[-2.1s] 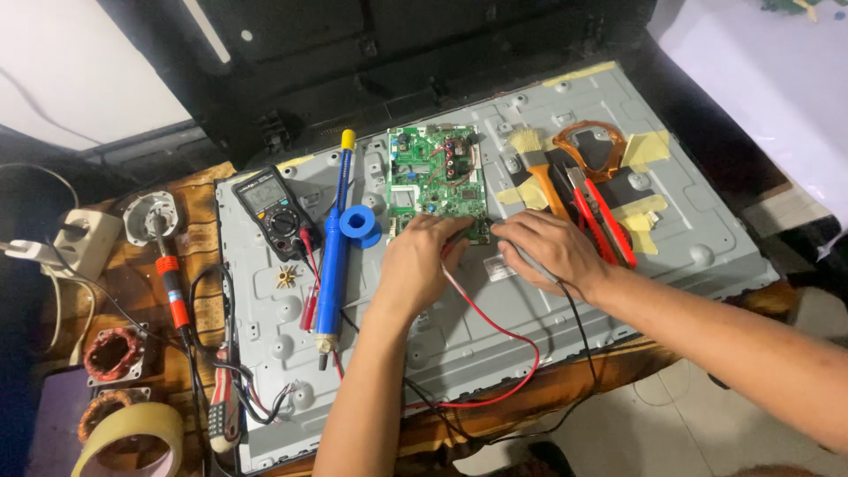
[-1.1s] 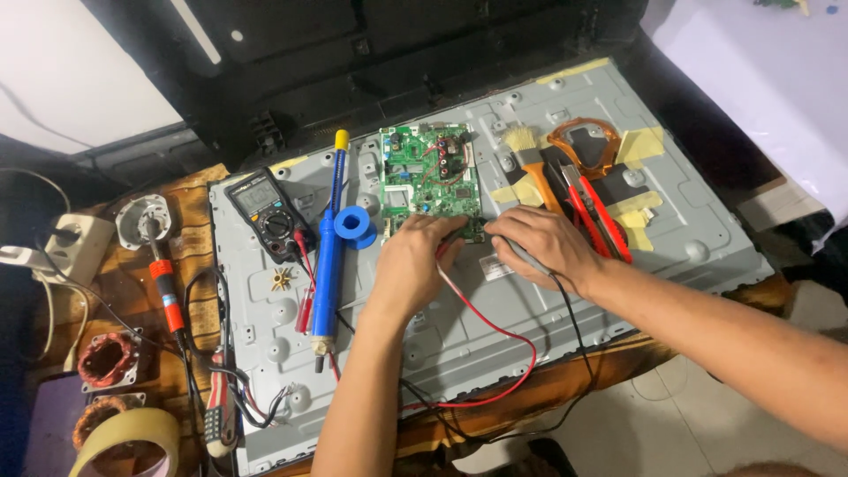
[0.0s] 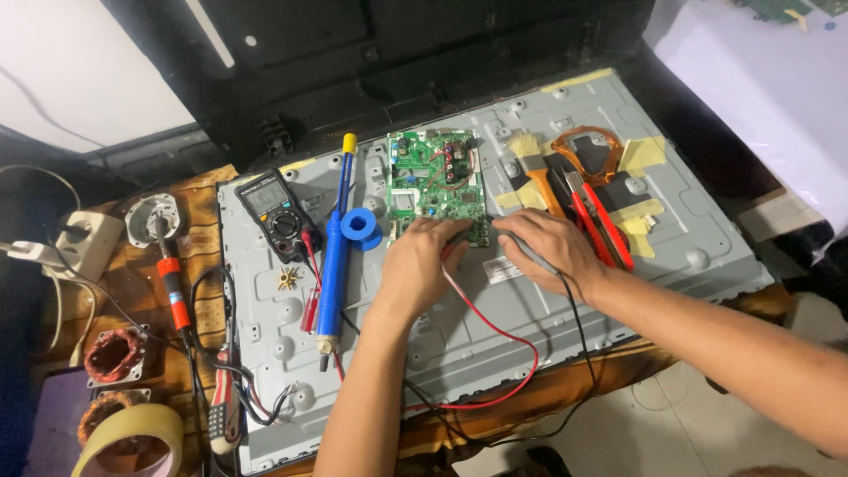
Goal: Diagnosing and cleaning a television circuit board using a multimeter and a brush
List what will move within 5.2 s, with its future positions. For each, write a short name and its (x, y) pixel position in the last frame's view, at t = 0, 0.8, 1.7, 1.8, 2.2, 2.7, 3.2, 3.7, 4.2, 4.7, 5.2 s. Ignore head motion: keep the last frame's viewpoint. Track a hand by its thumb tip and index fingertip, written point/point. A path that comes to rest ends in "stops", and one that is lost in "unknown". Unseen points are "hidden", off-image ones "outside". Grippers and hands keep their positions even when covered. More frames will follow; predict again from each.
grey-black multimeter probe: (527, 250) (525, 257) (516, 266) stops

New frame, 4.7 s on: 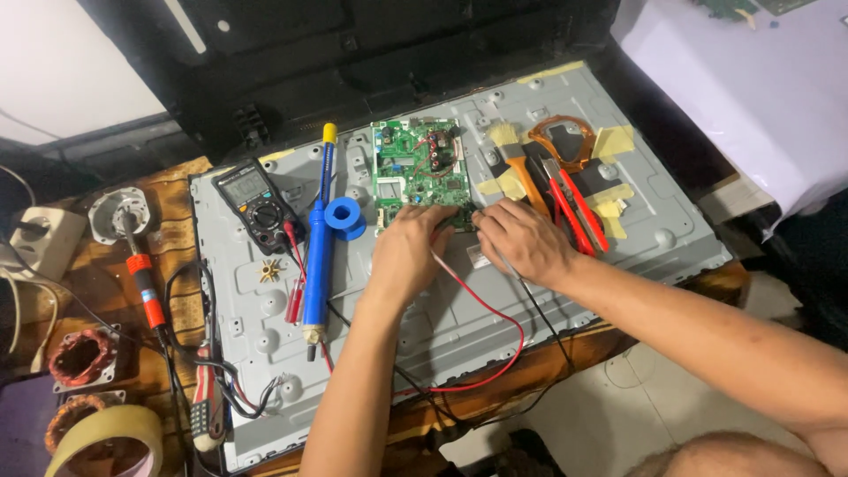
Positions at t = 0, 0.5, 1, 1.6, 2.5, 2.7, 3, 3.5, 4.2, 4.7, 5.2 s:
red multimeter probe: (435, 236) (434, 235) (434, 237) (436, 234) (438, 233) (440, 232) (441, 228) (442, 228) (441, 228) (442, 227) (412, 216)
grey-black multimeter probe: (498, 250) (499, 251) (498, 253) (510, 242) (524, 189) (523, 196) (523, 197) (522, 201) (519, 209) (518, 218) (516, 223)
left hand: (449, 232)/(452, 215) (449, 231)/(452, 214) (448, 231)/(453, 215) (449, 232)/(454, 214) (456, 233)/(460, 213) (458, 232)/(463, 213) (459, 229)/(462, 212) (458, 230)/(463, 211) (456, 227)/(461, 208) (456, 229)/(459, 210) (445, 200)/(446, 188)
right hand: (479, 231)/(483, 226) (481, 232)/(482, 227) (481, 231)/(479, 226) (485, 220)/(478, 209) (494, 188)/(488, 189) (490, 195)/(484, 193) (491, 196)/(485, 193) (488, 198)/(483, 195) (485, 207)/(481, 202) (484, 212)/(480, 205) (486, 216)/(486, 206)

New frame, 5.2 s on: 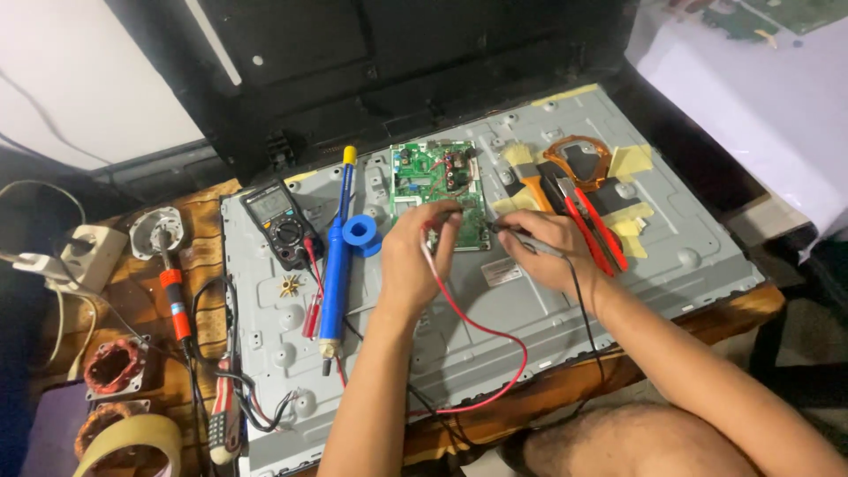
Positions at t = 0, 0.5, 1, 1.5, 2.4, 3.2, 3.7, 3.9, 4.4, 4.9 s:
red multimeter probe: (427, 233) (455, 238) (456, 238) (456, 239) (454, 241) (432, 227) (416, 232) (435, 233) stops
grey-black multimeter probe: (530, 241) (526, 247) (527, 248) (529, 247) (530, 245) (529, 240) (516, 241) (510, 243) (513, 238) (516, 239)
left hand: (459, 218)/(460, 206) (479, 233)/(480, 219) (476, 236)/(478, 223) (477, 235)/(478, 222) (475, 238)/(475, 225) (453, 213)/(456, 202) (439, 217)/(437, 211) (456, 229)/(452, 219) stops

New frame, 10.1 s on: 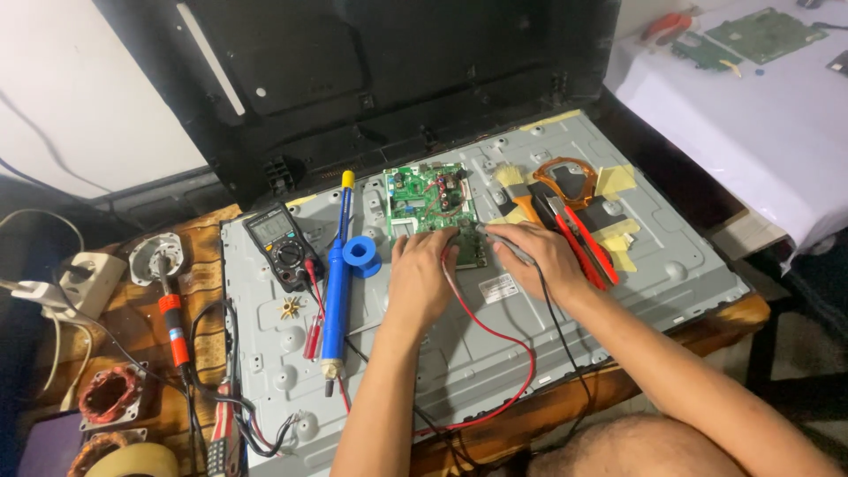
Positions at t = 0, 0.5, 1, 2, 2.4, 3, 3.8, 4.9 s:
red multimeter probe: (445, 253) (445, 254) (444, 254) (444, 253) (444, 253) (436, 249) (437, 248) (416, 248)
grey-black multimeter probe: (511, 248) (511, 248) (509, 247) (510, 247) (508, 245) (510, 253) (515, 245) (500, 271)
orange-handled paintbrush: (522, 200) (522, 200) (522, 200) (522, 200) (522, 200) (522, 200) (522, 200) (505, 172)
left hand: (455, 250)/(455, 232) (453, 251)/(454, 231) (453, 251)/(454, 231) (452, 249)/(452, 230) (453, 250)/(452, 230) (450, 248)/(449, 233) (450, 250)/(449, 233) (419, 236)/(417, 218)
right hand: (498, 247)/(486, 234) (498, 247)/(485, 234) (496, 244)/(483, 232) (497, 247)/(484, 235) (497, 244)/(484, 233) (495, 248)/(480, 236) (502, 244)/(490, 230) (514, 192)/(509, 177)

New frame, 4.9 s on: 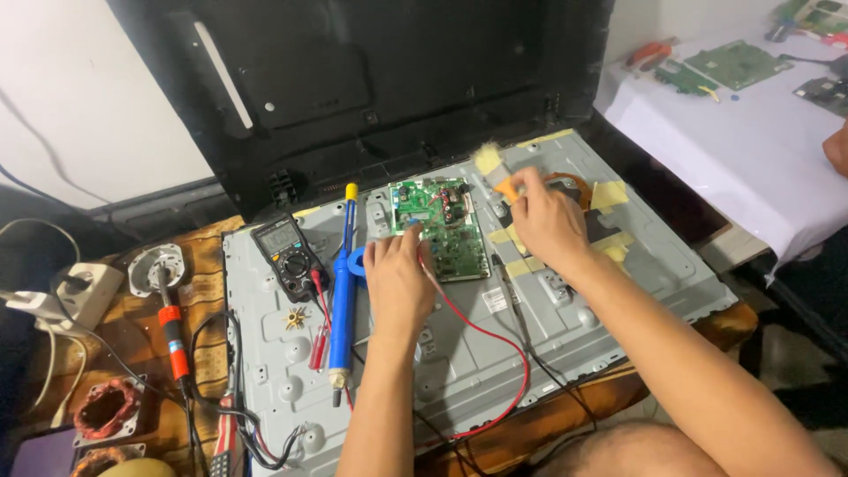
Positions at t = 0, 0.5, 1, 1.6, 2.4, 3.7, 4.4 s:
orange-handled paintbrush: (506, 186) (498, 218) (516, 211) (527, 197) (523, 206) (525, 196) (501, 214)
left hand: (424, 247)/(422, 229) (428, 273)/(421, 235) (427, 270)/(420, 236) (429, 272)/(421, 237) (430, 274)/(421, 238) (426, 268)/(417, 231) (450, 248)/(438, 215)
right hand: (516, 204)/(510, 189) (493, 228)/(490, 212) (497, 213)/(500, 225) (523, 207)/(518, 190) (523, 205)/(510, 198) (514, 207)/(521, 188) (507, 232)/(507, 202)

